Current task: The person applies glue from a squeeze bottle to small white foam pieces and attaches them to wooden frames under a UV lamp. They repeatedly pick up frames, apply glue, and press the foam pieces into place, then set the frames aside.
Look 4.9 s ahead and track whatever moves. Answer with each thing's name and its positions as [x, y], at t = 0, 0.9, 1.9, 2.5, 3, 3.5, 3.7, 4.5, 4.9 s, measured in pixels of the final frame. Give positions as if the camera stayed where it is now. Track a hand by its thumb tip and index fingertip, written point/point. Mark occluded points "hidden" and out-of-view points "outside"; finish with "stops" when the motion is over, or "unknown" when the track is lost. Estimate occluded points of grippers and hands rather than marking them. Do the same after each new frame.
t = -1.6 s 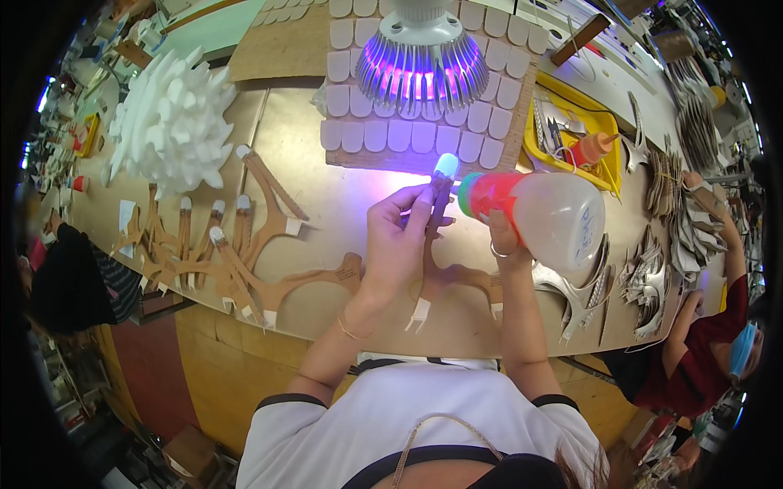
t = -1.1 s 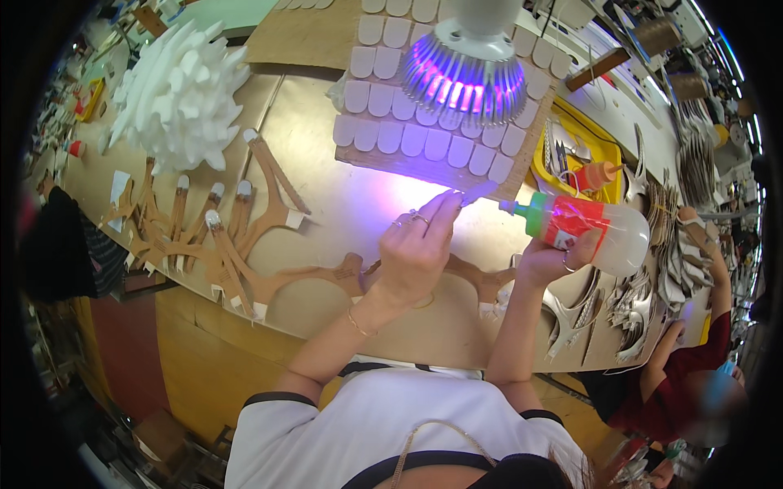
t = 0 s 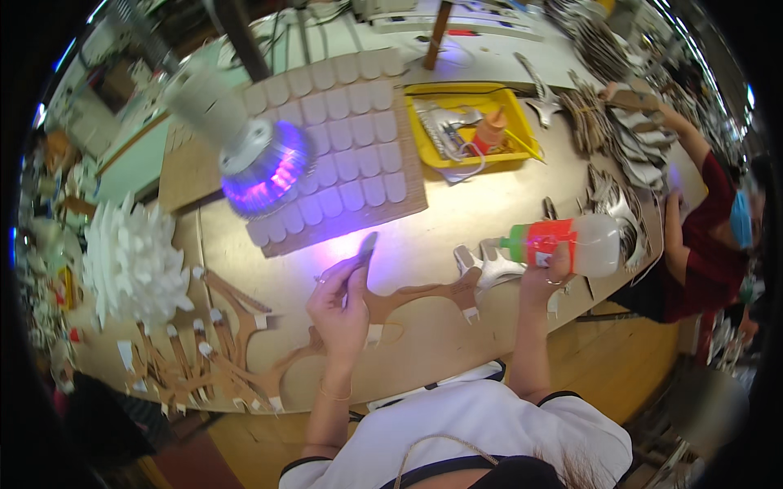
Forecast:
glue squeeze bottle with green cap and red label: [559, 244] [633, 316] [646, 313] [636, 281] [610, 259] [601, 241] [564, 228] [413, 213] [403, 218]
brown branched strap frame with white tip: [404, 296] [549, 203] stops
brown and silver branched strap frame: [495, 269] [495, 269] [418, 299] [459, 330] [459, 330] [459, 330] [441, 317] [377, 282] [367, 276]
left hand: [360, 271]/[355, 257] [504, 198]/[494, 185] [461, 300]/[463, 277] outside unknown
right hand: [561, 243]/[565, 223] [641, 315]/[636, 303] [661, 316]/[660, 304] [652, 286]/[646, 267] [627, 261]/[621, 237] [619, 243]/[610, 220] [596, 225]/[557, 201] [446, 187]/[375, 189] [434, 183]/[367, 187]

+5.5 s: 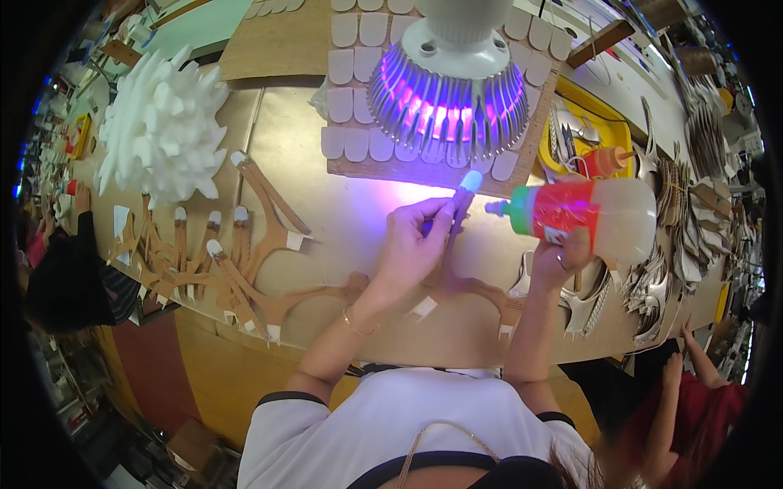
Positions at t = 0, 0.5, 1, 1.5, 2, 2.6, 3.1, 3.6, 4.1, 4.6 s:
glue squeeze bottle with green cap and red label: [577, 215] [559, 214] [554, 204] [533, 207] [534, 200] [521, 208] [528, 202] [534, 197] stops
brown and silver branched strap frame: [462, 285] [467, 283] [461, 287] [449, 293] [450, 294] [454, 294] [448, 303] [448, 305] stops
left hand: [450, 206]/[460, 199] [461, 199]/[469, 206] [458, 201]/[460, 209] [454, 206]/[449, 209] [451, 210]/[444, 211] [447, 216]/[443, 211] [454, 205]/[450, 205] [457, 204]/[451, 202] [459, 205]/[453, 205] [460, 208]/[456, 208]
right hand: [568, 224]/[583, 183] [516, 213]/[565, 183] [517, 200]/[553, 179] [484, 205]/[504, 187] [481, 201]/[511, 178] [475, 204]/[501, 182] unknown

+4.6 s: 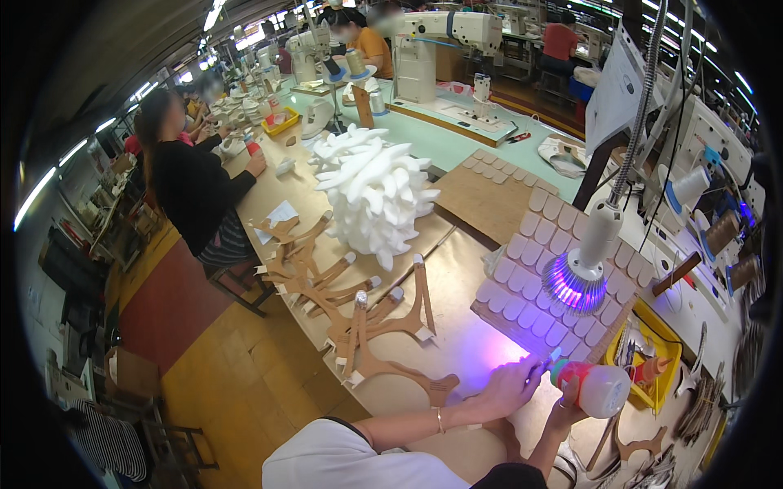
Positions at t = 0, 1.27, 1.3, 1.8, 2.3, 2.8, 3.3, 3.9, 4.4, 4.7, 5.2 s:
glue squeeze bottle with green cap and red label: [591, 385] [590, 371] [590, 370] [573, 381] [602, 373] [597, 371] [597, 381] [617, 363] [612, 359] [606, 362] [617, 388]
right hand: [570, 379]/[594, 375] [557, 360]/[579, 354] [555, 360]/[578, 353] [538, 369]/[561, 356] [576, 364]/[598, 359] [567, 360]/[582, 357] [560, 371]/[588, 360] [587, 353]/[606, 349] [584, 352]/[603, 344] [582, 349]/[603, 342] [624, 380]/[619, 371]

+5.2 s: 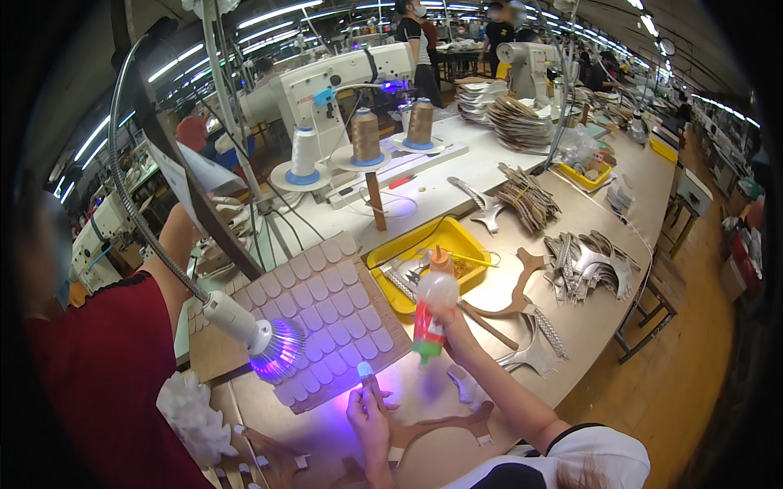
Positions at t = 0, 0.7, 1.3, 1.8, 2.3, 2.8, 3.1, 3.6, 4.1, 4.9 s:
glue squeeze bottle with green cap and red label: [433, 314] [433, 348] [433, 348] [433, 348] [433, 348] [433, 348] [433, 348] [454, 324] [408, 322] [394, 319]
left hand: [367, 389]/[377, 390] [368, 392]/[380, 394] [378, 389]/[387, 390] [375, 392]/[385, 392] [369, 394]/[381, 396] [366, 402]/[377, 403] [367, 401]/[378, 401] [371, 391]/[385, 390] [384, 380]/[396, 381] [387, 384]/[395, 383]
right hand: [428, 306]/[423, 302] [559, 246]/[560, 202] [556, 190]/[559, 174] [558, 220]/[561, 206] [653, 249]/[647, 224] [453, 351]/[457, 327] [435, 341]/[453, 314] [457, 331]/[443, 309] [380, 351]/[387, 332] [372, 350]/[378, 326]

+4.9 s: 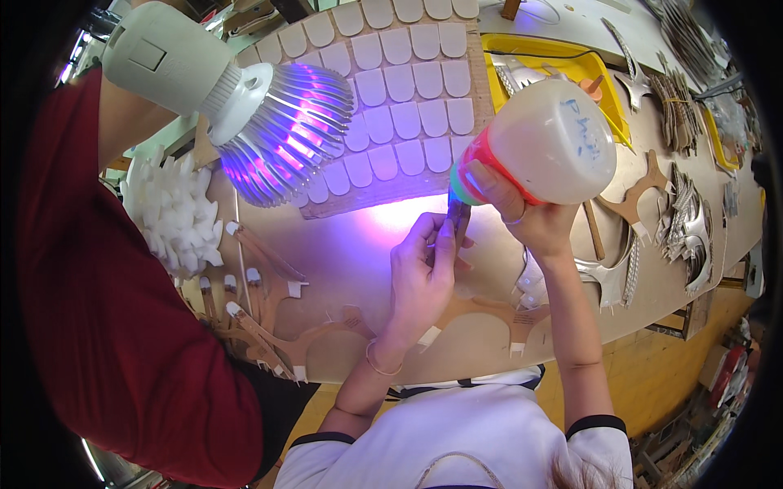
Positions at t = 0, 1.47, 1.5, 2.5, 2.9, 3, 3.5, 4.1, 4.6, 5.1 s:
glue squeeze bottle with green cap and red label: [536, 149] [563, 168] [563, 168] [566, 179] [541, 215] [539, 220] [551, 196] [685, 288] [696, 394] [685, 385]
brown and silver branched strap frame: [465, 306] [467, 310] [467, 309] [468, 309] [471, 306] [470, 305] [469, 306] [508, 325] [675, 277] [645, 228]
left hand: [449, 226]/[457, 226] [438, 228]/[452, 231] [438, 227]/[452, 230] [437, 228]/[451, 231] [443, 228]/[457, 227] [444, 230]/[454, 229] [433, 226]/[447, 229] [455, 264]/[449, 255] [674, 193]/[665, 182] [620, 186]/[606, 153]
right hand: [465, 178]/[491, 142] [490, 183]/[518, 152] [489, 183]/[517, 152] [494, 197]/[527, 160] [461, 252]/[483, 199] [464, 251]/[483, 202] [487, 214]/[516, 182] [680, 286]/[683, 271] [702, 410]/[705, 392] [694, 398]/[695, 380]

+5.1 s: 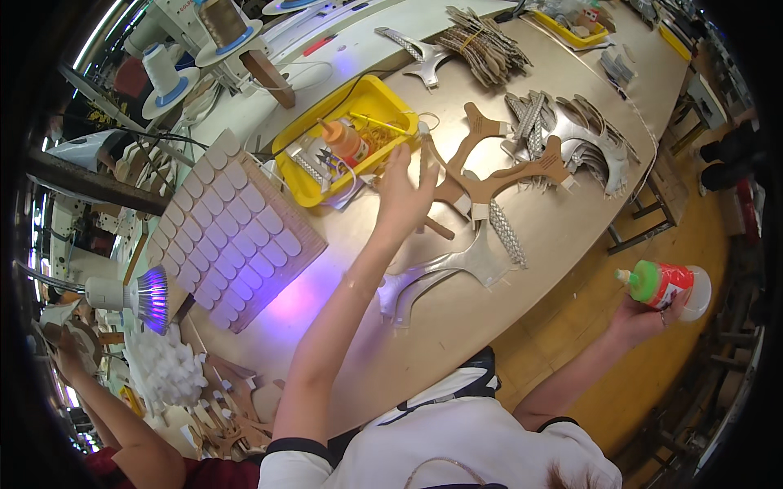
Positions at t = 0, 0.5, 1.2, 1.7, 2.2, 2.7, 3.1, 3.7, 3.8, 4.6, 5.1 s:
glue squeeze bottle with green cap and red label: [667, 287] [538, 213] [587, 223] [611, 229] [546, 237] [278, 269] [276, 258] [278, 241] [277, 242] [277, 222] [292, 250]
brown and silver branched strap frame: [462, 260] [467, 264] [411, 327] [358, 327] [375, 313] [313, 333] [301, 314] [301, 305] [300, 304] [314, 318] [311, 313]
silver branched strap frame with braided strip: hidden hidden [474, 325] [451, 314] stops
left hand: [437, 171]/[413, 153] [451, 278]/[453, 254] [377, 322]/[384, 301] [396, 365]/[415, 353] [314, 321]/[296, 322] [285, 306]/[279, 304] [282, 307]/[270, 312] [282, 300]/[257, 287] [280, 300]/[255, 287] [254, 294]/[260, 277] [255, 287]/[259, 276]
right hand: [686, 294]/[681, 271] [555, 197]/[531, 193] [609, 209]/[581, 198] [635, 226]/[591, 199] [573, 227]/[515, 207] [278, 270]/[263, 253] [287, 245]/[260, 248] [299, 215]/[256, 241] [300, 216]/[253, 242] [265, 241]/[273, 202] [274, 284]/[264, 239]

